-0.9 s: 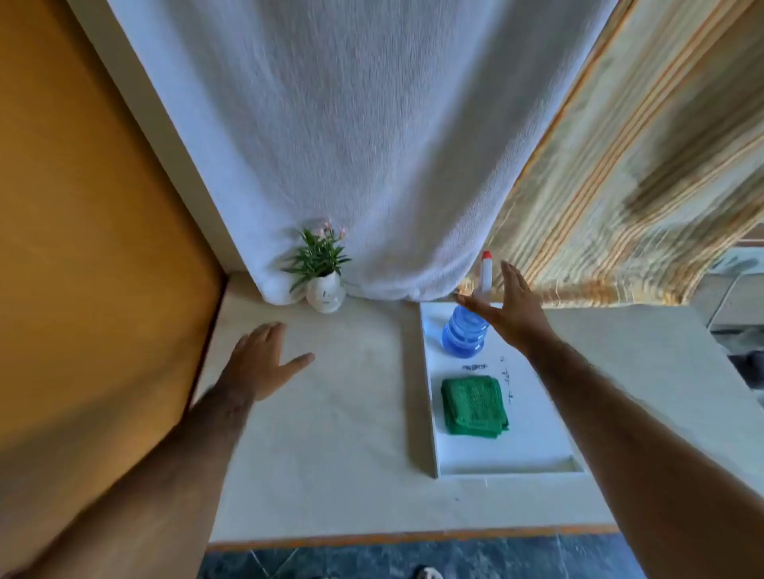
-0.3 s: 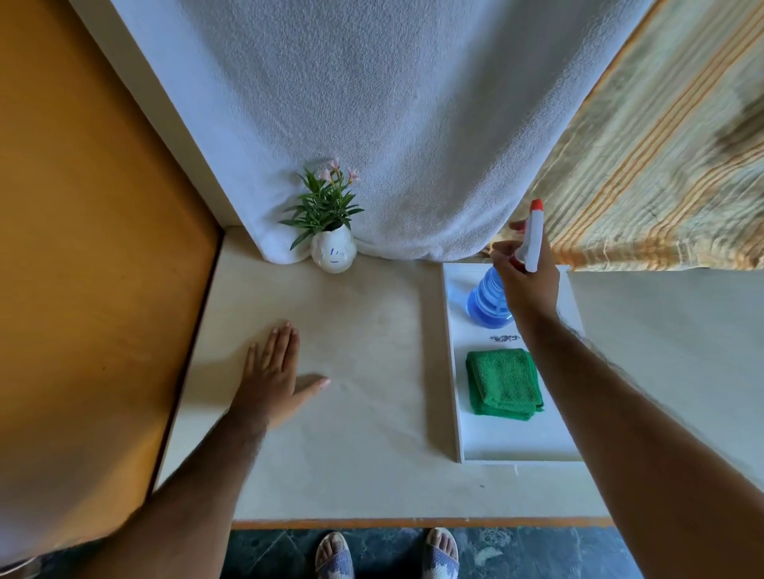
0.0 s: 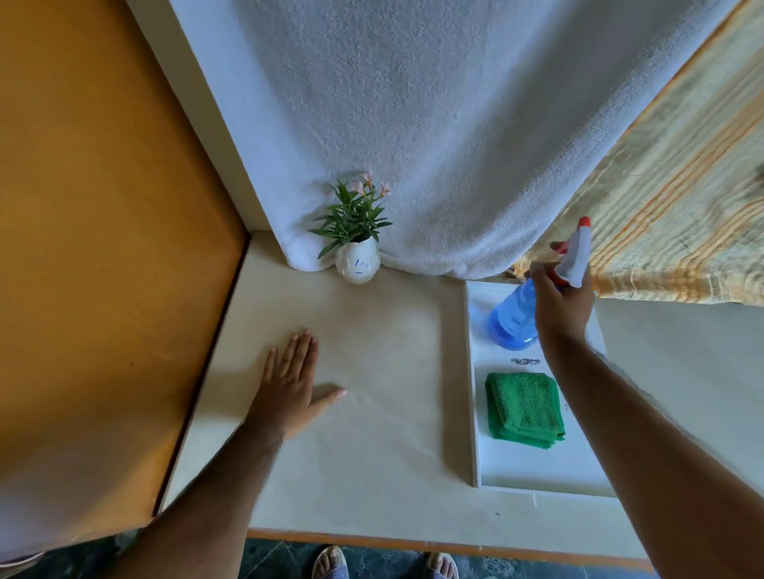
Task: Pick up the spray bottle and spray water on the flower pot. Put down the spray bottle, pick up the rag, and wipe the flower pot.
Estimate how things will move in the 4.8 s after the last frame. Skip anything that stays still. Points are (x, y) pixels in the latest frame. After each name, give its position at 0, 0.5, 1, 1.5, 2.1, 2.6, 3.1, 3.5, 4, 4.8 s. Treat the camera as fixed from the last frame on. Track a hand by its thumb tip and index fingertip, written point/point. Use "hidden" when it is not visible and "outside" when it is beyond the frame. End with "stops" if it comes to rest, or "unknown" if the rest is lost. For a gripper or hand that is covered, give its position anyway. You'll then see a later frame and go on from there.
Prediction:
blue spray bottle: (530, 303) (444, 313) (409, 346) (409, 354) (406, 351) (409, 353) (496, 284) (516, 296) (514, 305) (525, 300)
right hand: (537, 268)/(550, 249) (427, 268)/(427, 257) (377, 306)/(377, 301) (376, 305)/(384, 313) (371, 294)/(381, 305) (382, 296)/(388, 300) (500, 223)/(515, 219) (514, 243)/(530, 259) (503, 267)/(528, 267) (518, 436)/(515, 380)

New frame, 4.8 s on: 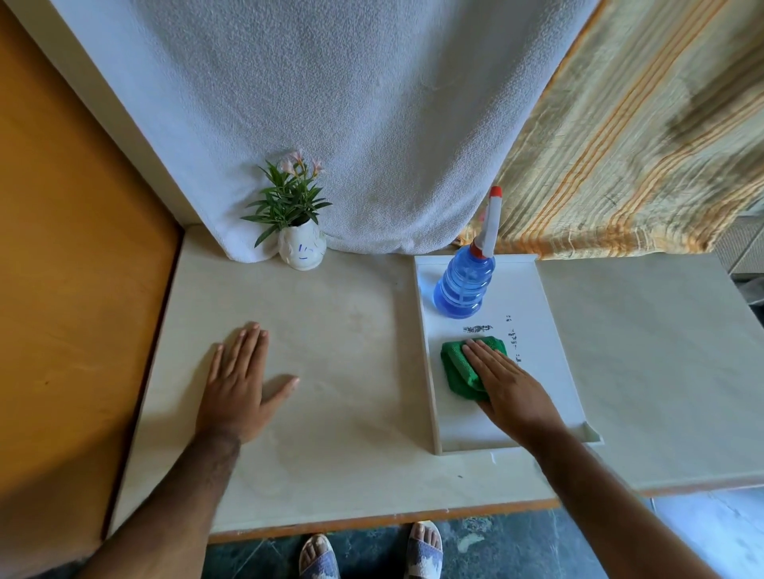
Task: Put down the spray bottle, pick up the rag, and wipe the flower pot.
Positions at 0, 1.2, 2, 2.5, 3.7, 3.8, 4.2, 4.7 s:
folded green rag: (473, 365) (289, 253) (290, 269) (295, 267) (277, 250) (286, 262) (276, 255) (283, 254)
right hand: (475, 402)/(468, 348) (320, 273)/(299, 248) (313, 280)/(298, 267) (317, 282)/(297, 268) (299, 255)/(282, 252) (310, 274)/(290, 267) (299, 264)/(281, 259) (306, 261)/(291, 257)

